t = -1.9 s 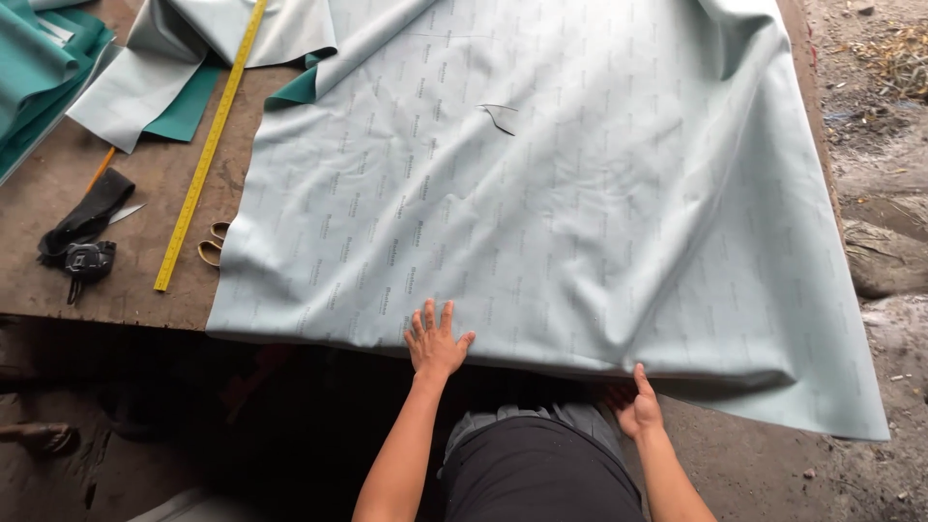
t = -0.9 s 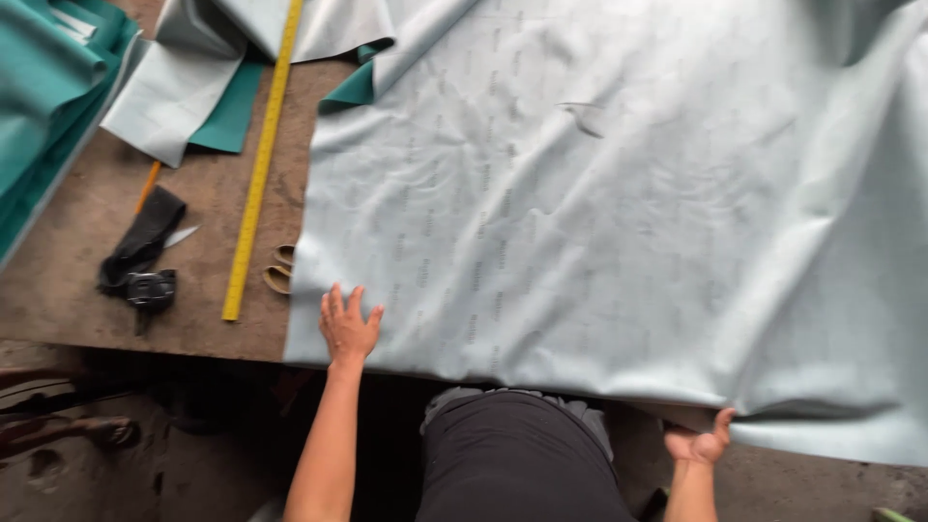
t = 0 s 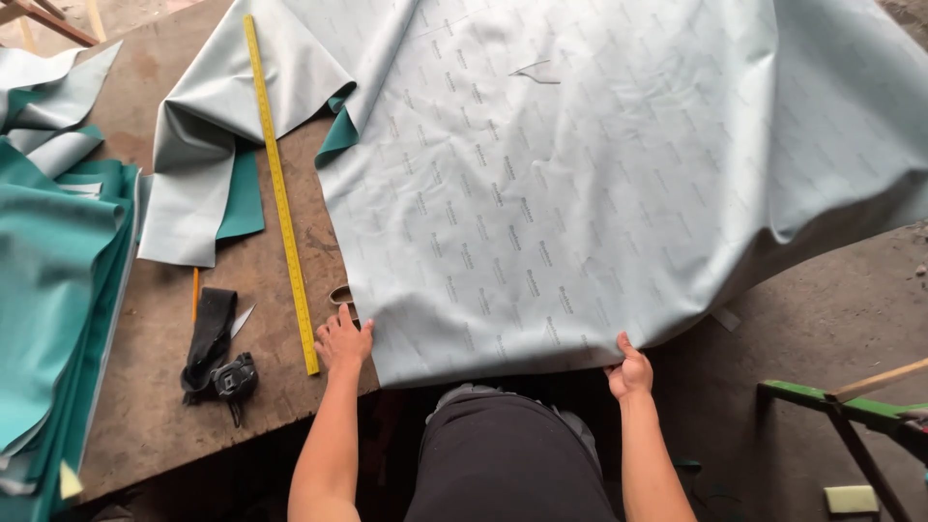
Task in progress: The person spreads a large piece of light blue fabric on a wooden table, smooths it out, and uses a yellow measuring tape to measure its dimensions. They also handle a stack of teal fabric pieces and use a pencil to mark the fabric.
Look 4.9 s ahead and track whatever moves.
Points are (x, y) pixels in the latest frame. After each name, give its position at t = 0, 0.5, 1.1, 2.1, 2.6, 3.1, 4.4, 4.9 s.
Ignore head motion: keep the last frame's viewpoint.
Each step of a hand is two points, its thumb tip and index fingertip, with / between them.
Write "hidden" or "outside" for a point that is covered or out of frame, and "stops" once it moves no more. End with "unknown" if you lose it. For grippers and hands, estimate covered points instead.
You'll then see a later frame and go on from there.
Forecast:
large light blue fabric sheet: (573, 145) (568, 138) (568, 138) (568, 138) (568, 138) (568, 138) (465, 122) (470, 132)
long yellow ruler: (278, 188) (278, 188) (278, 188) (256, 168) (218, 146) (103, 194) (122, 260) (122, 260)
gold-handled scissors: (344, 297) (336, 293) (319, 305) (287, 295) (261, 300) (171, 336) (164, 339) (164, 339)
small teal fabric piece: (242, 200) (242, 200) (242, 200) (242, 200) (242, 200) (242, 200) outside (128, 260)
left hand: (368, 320)/(344, 305) (358, 333)/(342, 303) (312, 318)/(302, 306) (295, 257)/(265, 252) (253, 260)/(241, 255) (151, 299)/(135, 300) outside outside/(7, 196)
right hand: (619, 329)/(621, 332) (564, 377)/(564, 378) (521, 399)/(524, 396) (394, 239)/(408, 223) (393, 238)/(406, 223) (390, 236)/(403, 221) (358, 280)/(395, 236) (372, 322)/(372, 295)

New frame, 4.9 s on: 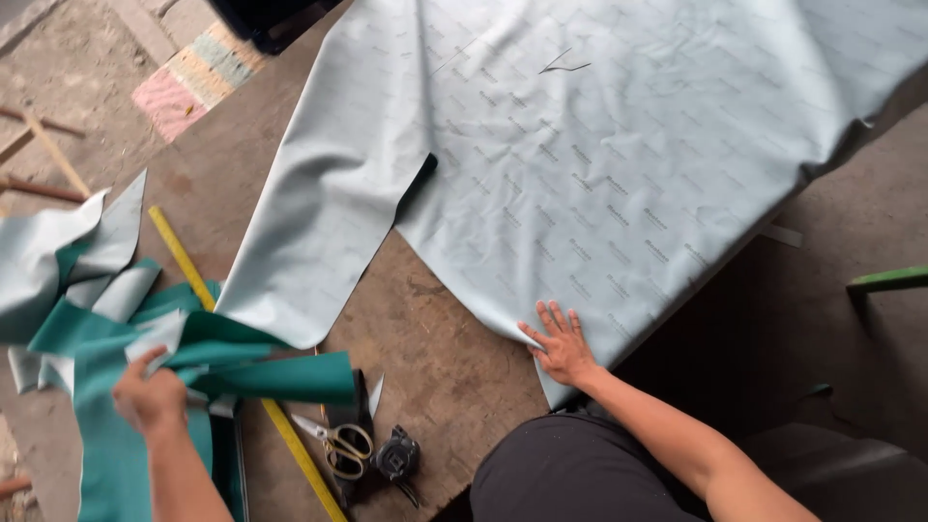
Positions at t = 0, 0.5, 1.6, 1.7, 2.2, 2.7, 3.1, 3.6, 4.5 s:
large light blue fabric sheet: (566, 130) (559, 134) (559, 143) (564, 149) (580, 127) (613, 91) (624, 78) (610, 88) (582, 91)
small teal fabric piece: (268, 377) hidden (327, 456) (327, 451) (305, 448) stops
right hand: (531, 347)/(519, 321) (597, 371)/(574, 358) (611, 384)/(617, 373) (622, 373)/(629, 364) (776, 242)/(776, 250) (791, 134)/(807, 134) (793, 126)/(810, 126) (819, 42)/(829, 61) outside

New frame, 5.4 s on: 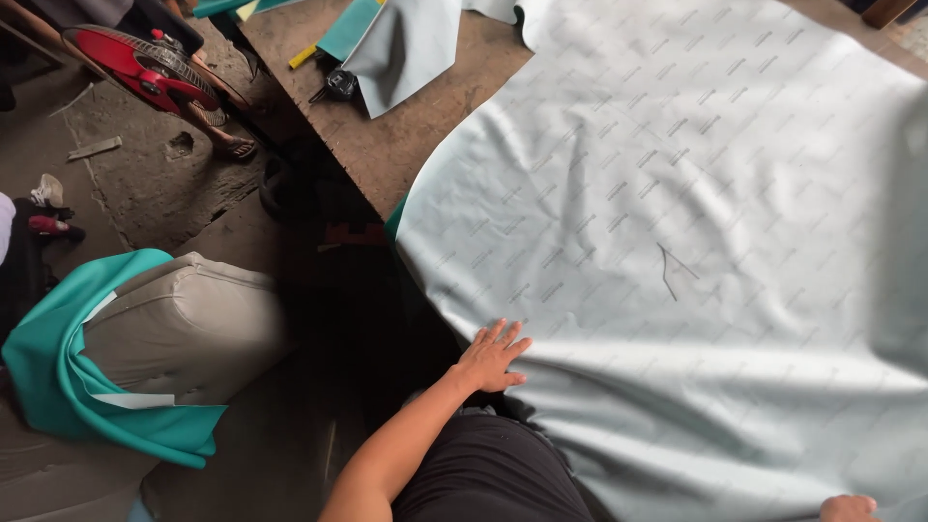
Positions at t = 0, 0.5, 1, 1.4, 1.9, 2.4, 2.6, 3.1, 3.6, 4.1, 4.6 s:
large light blue fabric sheet: (682, 254) (631, 234) (536, 112) (536, 112) (536, 112) (536, 112) (536, 112) (582, 148) (566, 124) (578, 161) (517, 96)
small teal fabric piece: (348, 29) (348, 29) (348, 29) (348, 29) (348, 29) outside (333, 32) (371, 129) (380, 68) stops
left hand: (524, 379)/(527, 341) (462, 346)/(478, 330) (358, 247)/(366, 236) (312, 180)/(317, 176) (294, 59)/(296, 47) outside (285, 71)/(289, 69) (374, 25)/outside (345, 93)/(370, 93) (343, 123)/(376, 123) (345, 56)/(358, 58)

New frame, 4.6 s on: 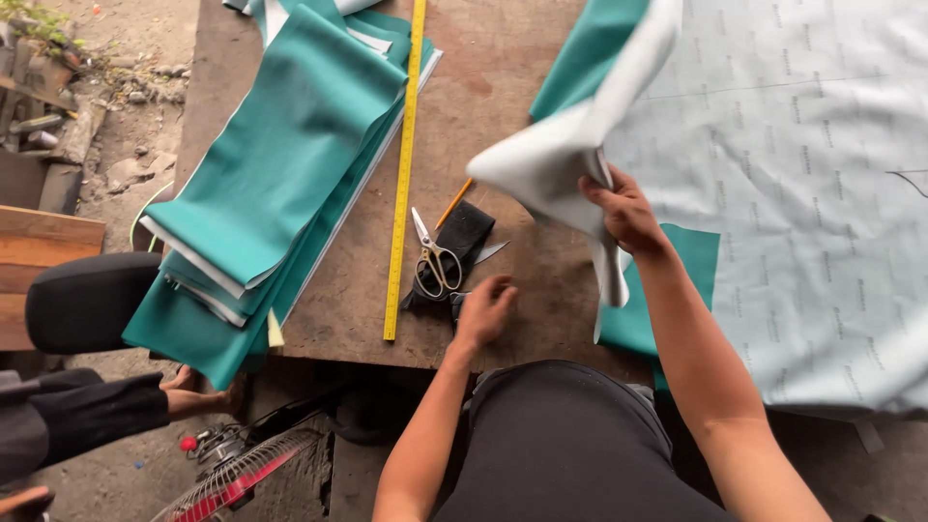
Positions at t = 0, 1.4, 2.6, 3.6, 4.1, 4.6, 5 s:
large light blue fabric sheet: (798, 174) (822, 153) (819, 167) (781, 134) stops
long yellow ruler: (406, 152) (406, 152) (408, 138) (292, 129) (330, 121) (351, 160) (376, 151)
orange pencil: (454, 203) (439, 191) (406, 285) (376, 296) (384, 287) (408, 316) (427, 303)
small teal fabric piece: (670, 283) (670, 283) (670, 283) (670, 283) (670, 283) (609, 261) (503, 255)
left hand: (515, 290)/(510, 276) (441, 211)/(430, 205) (403, 304)/(391, 312) (382, 302)/(381, 313) (392, 301)/(383, 304) (413, 332)/(411, 341) (434, 321)/(431, 332)
right hand: (576, 177)/(576, 165) (626, 274)/(627, 269) (676, 250)/(693, 228) (486, 165)/(497, 145) (637, 359)/(691, 347) (592, 314)/(598, 307) (571, 328)/(578, 303)

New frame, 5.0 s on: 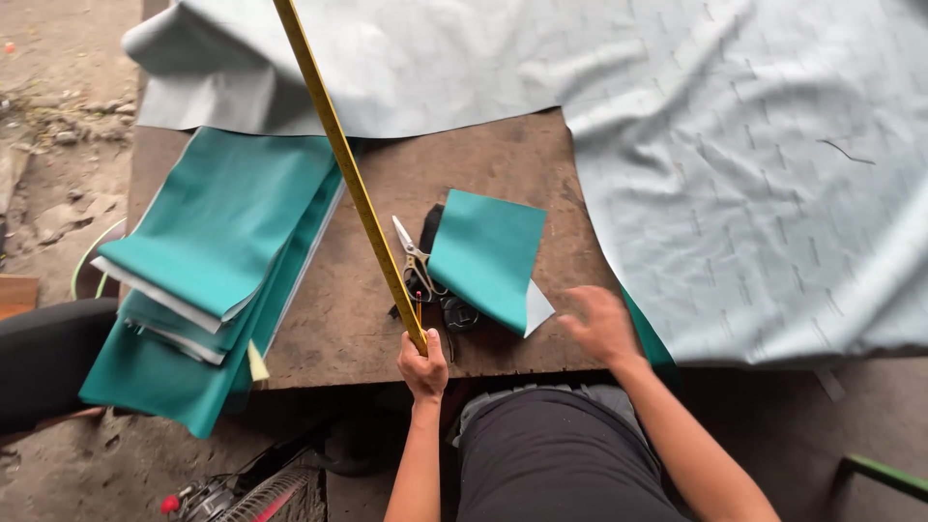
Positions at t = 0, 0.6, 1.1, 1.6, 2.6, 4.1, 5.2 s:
large light blue fabric sheet: (754, 145) (792, 200) (803, 150) (712, 153) (712, 153) (712, 153) (764, 194)
long yellow ruler: (348, 167) (473, 139) (556, 131) (583, 113) (580, 112) (564, 109) (575, 187)
orange pencil: (419, 312) (487, 281) (583, 263) (580, 238) (576, 191) (594, 192) (621, 306)
left hand: (428, 329)/(427, 340) (494, 302)/(488, 310) (592, 287)/(584, 296) (628, 266)/(596, 251) (585, 198)/(567, 204) (577, 198)/(568, 189) (636, 334)/(610, 326)
right hand: (563, 318)/(566, 293) (649, 381)/(659, 389) (634, 404)/(640, 398) (695, 327)/(686, 321) (572, 83)/(570, 64) (567, 84)/(570, 56) (760, 356)/(758, 375)

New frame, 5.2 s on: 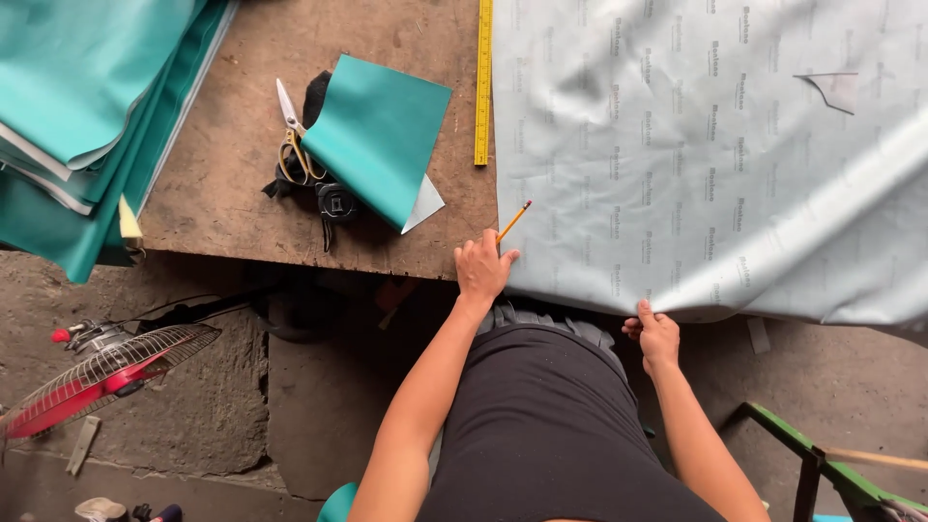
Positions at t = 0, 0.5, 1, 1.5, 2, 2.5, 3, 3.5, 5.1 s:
large light blue fabric sheet: (725, 123) (726, 103) (708, 74) stops
long yellow ruler: (483, 73) (483, 54) (457, 52) (492, 80) (440, 74) (453, 97) (474, 133) (501, 154) outside
orange pencil: (512, 223) (472, 134) (446, 159) (479, 228) (440, 205) (439, 207) (470, 235) (495, 260) (384, 19)
left hand: (519, 255)/(495, 243) (492, 161)/(464, 152) (456, 188)/(448, 196) (489, 244)/(491, 244) (459, 222)/(459, 214) (460, 221)/(458, 215) (486, 253)/(479, 233) (494, 277)/(493, 267) (387, 39)/(366, 43)
right hand: (642, 299)/(636, 317) (640, 296)/(628, 325) (598, 225)/(615, 206) (709, 175)/(747, 162) (711, 183)/(759, 180) (612, 202)/(654, 172) (602, 223)/(652, 192) (503, 200)/(513, 150) outside

